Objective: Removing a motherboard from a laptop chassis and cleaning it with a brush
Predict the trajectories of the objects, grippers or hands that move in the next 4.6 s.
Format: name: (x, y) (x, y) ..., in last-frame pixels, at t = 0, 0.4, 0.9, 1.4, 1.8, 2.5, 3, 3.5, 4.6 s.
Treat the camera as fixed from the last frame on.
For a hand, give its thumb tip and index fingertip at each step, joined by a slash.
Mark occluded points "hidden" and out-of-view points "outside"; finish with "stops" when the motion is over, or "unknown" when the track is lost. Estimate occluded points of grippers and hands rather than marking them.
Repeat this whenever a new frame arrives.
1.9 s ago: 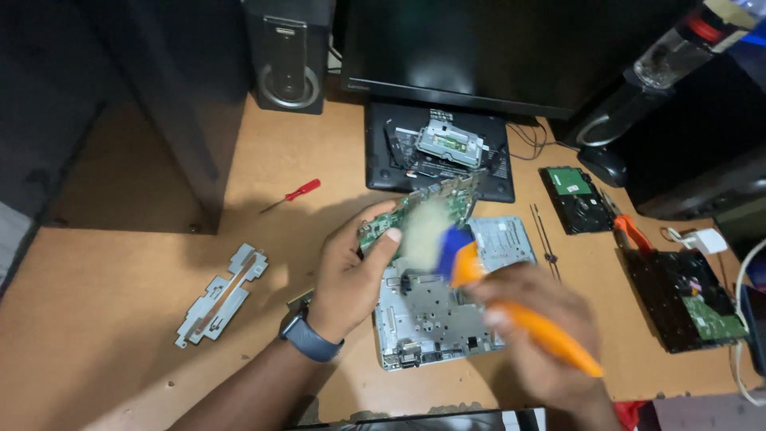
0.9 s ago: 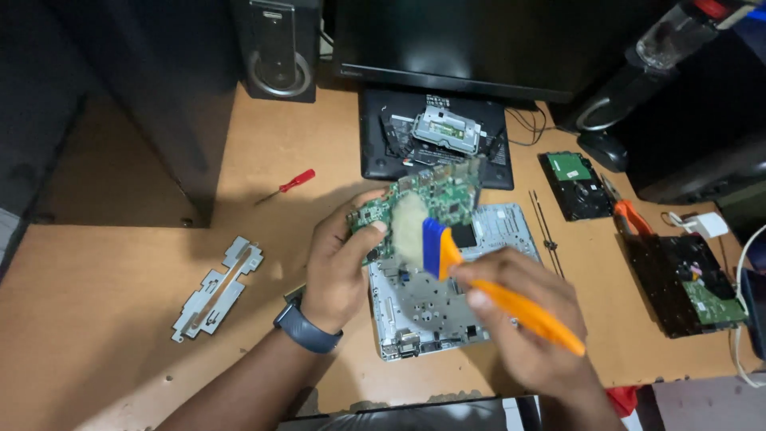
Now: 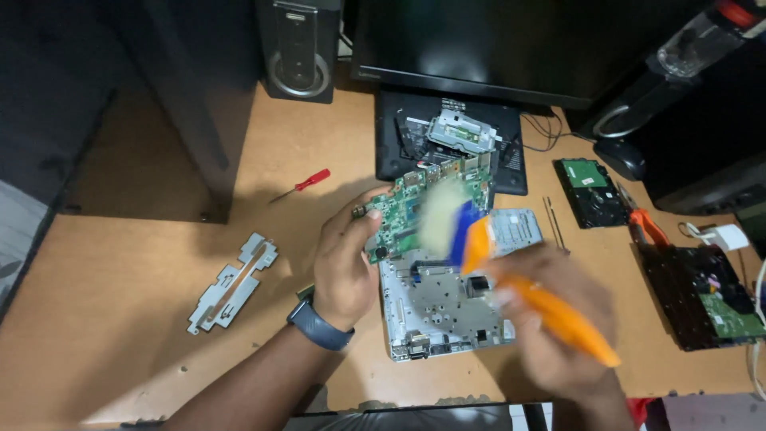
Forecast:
orange and blue brush: (507, 277) (530, 264) (548, 265) (521, 263) (528, 251) (497, 301) (507, 278) (538, 241) (556, 226)
left hand: (372, 213)/(394, 196) (377, 211)/(402, 195) (379, 209)/(398, 199) (388, 208)/(404, 201) (386, 206)/(401, 198) (382, 204)/(398, 194) (383, 203)/(397, 196) (378, 203)/(392, 195) (374, 199)/(389, 188)
right hand: (501, 289)/(490, 268) (536, 272)/(520, 260) (544, 274)/(539, 264) (521, 271)/(520, 256) (518, 258)/(530, 243) (493, 301)/(495, 278) (508, 281)/(506, 268) (529, 247)/(532, 238) (538, 238)/(538, 228)

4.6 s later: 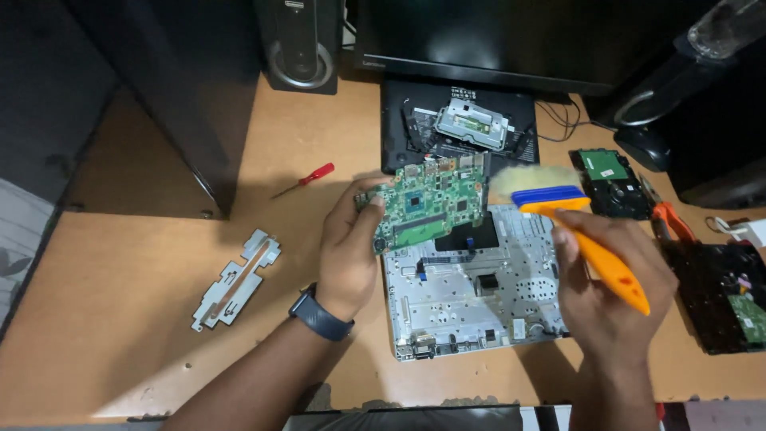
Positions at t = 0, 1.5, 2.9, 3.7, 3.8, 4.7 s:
green laptop motherboard: (429, 201) (433, 206) (433, 212) (443, 218) (446, 222) (450, 227)
orange and blue brush: (570, 227) (486, 264) (529, 251) (631, 252) (532, 309) (536, 279)
left hand: (376, 197)/(391, 185) (385, 209)/(402, 194) (368, 234)/(405, 198) (380, 215)/(408, 196) (383, 221)/(412, 209) (385, 218)/(415, 207)
right hand: (549, 240)/(550, 228) (487, 275)/(485, 253) (520, 249)/(510, 239) (612, 248)/(605, 243) (534, 305)/(534, 294) (520, 287)/(516, 274)

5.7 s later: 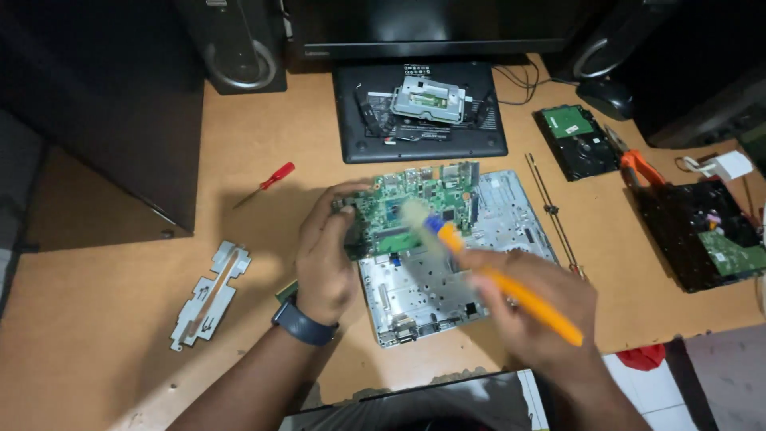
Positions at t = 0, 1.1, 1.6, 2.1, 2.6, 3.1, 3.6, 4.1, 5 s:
orange and blue brush: (481, 266) (435, 296) (520, 249) (481, 258) (451, 285) (448, 268) (428, 284) (443, 279) (418, 280)
right hand: (485, 271)/(484, 254) (438, 318)/(432, 307) (498, 278)/(498, 258) (479, 286)/(472, 253) (442, 322)/(427, 278) (447, 315)/(423, 274) (443, 324)/(408, 286) (438, 327)/(420, 281) (438, 314)/(392, 281)

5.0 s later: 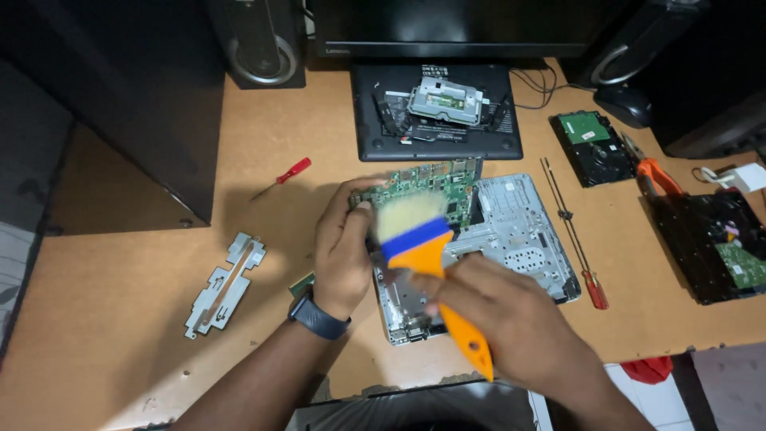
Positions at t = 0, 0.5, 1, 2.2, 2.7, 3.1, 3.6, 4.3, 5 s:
orange and blue brush: (433, 278) (439, 268) (420, 301) (436, 300) (436, 298) (444, 295) (446, 284) (460, 269) (517, 251)
left hand: (360, 206)/(385, 188) (356, 210)/(386, 192) (346, 204)/(383, 182) (338, 201)/(374, 180) (340, 201)/(375, 179) (338, 200)/(373, 177) (338, 199)/(374, 178) (342, 203)/(373, 184) (334, 202)/(367, 179)
right hand: (452, 312)/(409, 278) (432, 311)/(411, 274) (422, 336)/(395, 300) (448, 328)/(412, 295) (442, 323)/(412, 294) (449, 323)/(422, 294) (449, 315)/(425, 285) (454, 308)/(436, 275) (506, 277)/(495, 257)

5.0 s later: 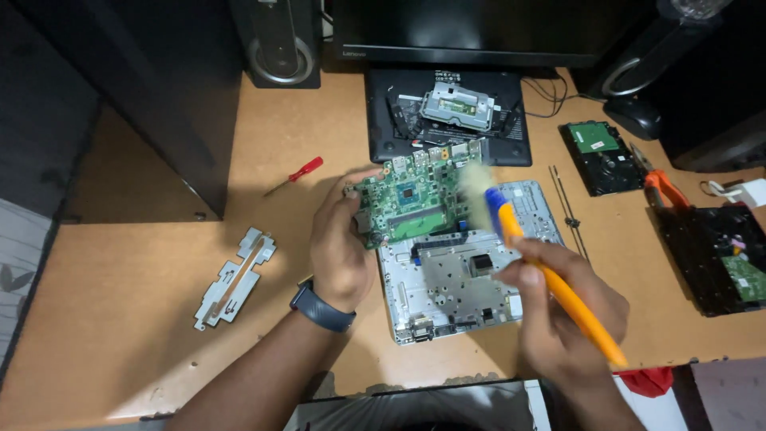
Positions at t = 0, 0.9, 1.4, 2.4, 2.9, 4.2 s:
green laptop motherboard: (420, 194) (426, 197) (425, 200) (426, 201) (418, 194) (487, 231)
orange and blue brush: (529, 251) (476, 284) (531, 220) (497, 235) (465, 291) (564, 189)
left hand: (349, 198)/(383, 177) (356, 195)/(391, 180) (356, 201)/(392, 181) (362, 201)/(394, 183) (348, 196)/(386, 177) (403, 252)/(464, 222)
right hand: (517, 277)/(506, 257) (480, 296)/(474, 284) (511, 237)/(510, 226) (483, 268)/(474, 247) (467, 306)/(454, 282) (567, 207)/(565, 183)

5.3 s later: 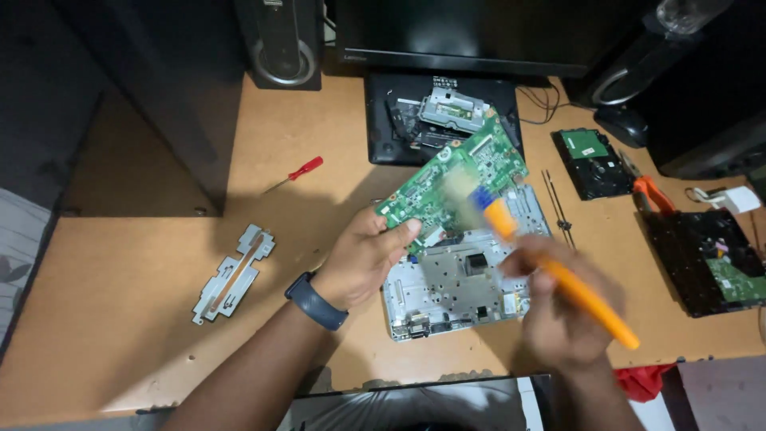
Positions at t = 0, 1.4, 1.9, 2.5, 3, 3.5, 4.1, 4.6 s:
orange and blue brush: (528, 248) (527, 234) (510, 265) (594, 206) (582, 225) (605, 220) (608, 216) (615, 213)
left hand: (419, 221)/(415, 226) (418, 249)/(426, 237) (408, 250)/(381, 242) (405, 245)/(377, 237) (412, 244)/(421, 238) (417, 236)/(396, 241) (418, 234)/(398, 246) (415, 230)/(419, 232)
right hand: (536, 279)/(518, 249) (531, 254)/(515, 233) (521, 268)/(503, 252) (597, 209)/(585, 192) (591, 228)/(575, 213) (617, 214)/(601, 205) (621, 210)/(608, 200) (631, 210)/(611, 199)

